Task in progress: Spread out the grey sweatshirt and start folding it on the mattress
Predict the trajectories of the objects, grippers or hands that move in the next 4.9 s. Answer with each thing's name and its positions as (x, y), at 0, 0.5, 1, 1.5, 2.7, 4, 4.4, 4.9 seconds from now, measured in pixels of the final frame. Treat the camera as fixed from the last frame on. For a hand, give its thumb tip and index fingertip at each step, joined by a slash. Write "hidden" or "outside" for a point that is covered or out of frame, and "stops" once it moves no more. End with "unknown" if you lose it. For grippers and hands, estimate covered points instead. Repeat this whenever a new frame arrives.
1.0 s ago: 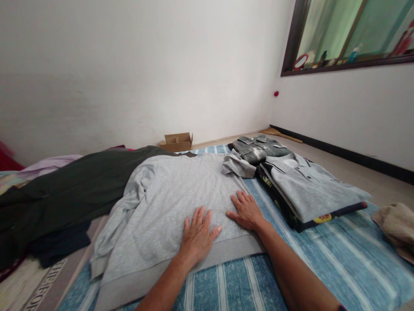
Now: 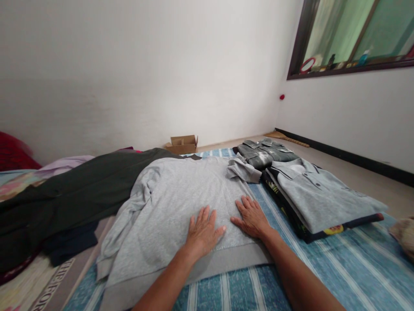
grey sweatshirt: (186, 216) (186, 216) (186, 216) (186, 216) (186, 216) (204, 206) (204, 207) (197, 205)
left hand: (223, 226)/(215, 212) (215, 195)/(207, 188) (199, 179)/(193, 176) (199, 169)/(194, 168) (216, 164)/(214, 161) (223, 163)/(223, 162) (223, 164)/(223, 165) (229, 170)/(225, 167)
right hand: (231, 219)/(236, 202) (223, 209)/(226, 195) (224, 210)/(228, 197) (224, 210)/(228, 196) (223, 207)/(227, 195) (248, 206)/(249, 207) (250, 212)/(251, 215) (249, 214)/(249, 217)

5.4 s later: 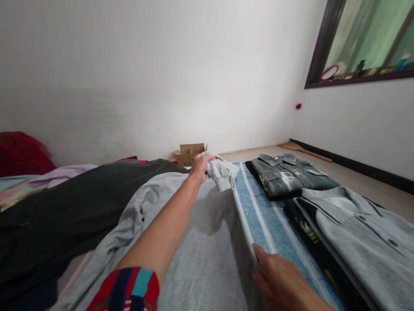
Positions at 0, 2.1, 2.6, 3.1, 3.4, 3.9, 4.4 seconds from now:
grey sweatshirt: (197, 233) (182, 218) (184, 216) (186, 222) (182, 262) (169, 275) (169, 275)
left hand: (214, 158)/(212, 158) (228, 174)/(229, 173) (229, 172)/(231, 168) (238, 181)/(238, 180) (230, 215)/(234, 212) outside/(228, 288) outside/(231, 308)

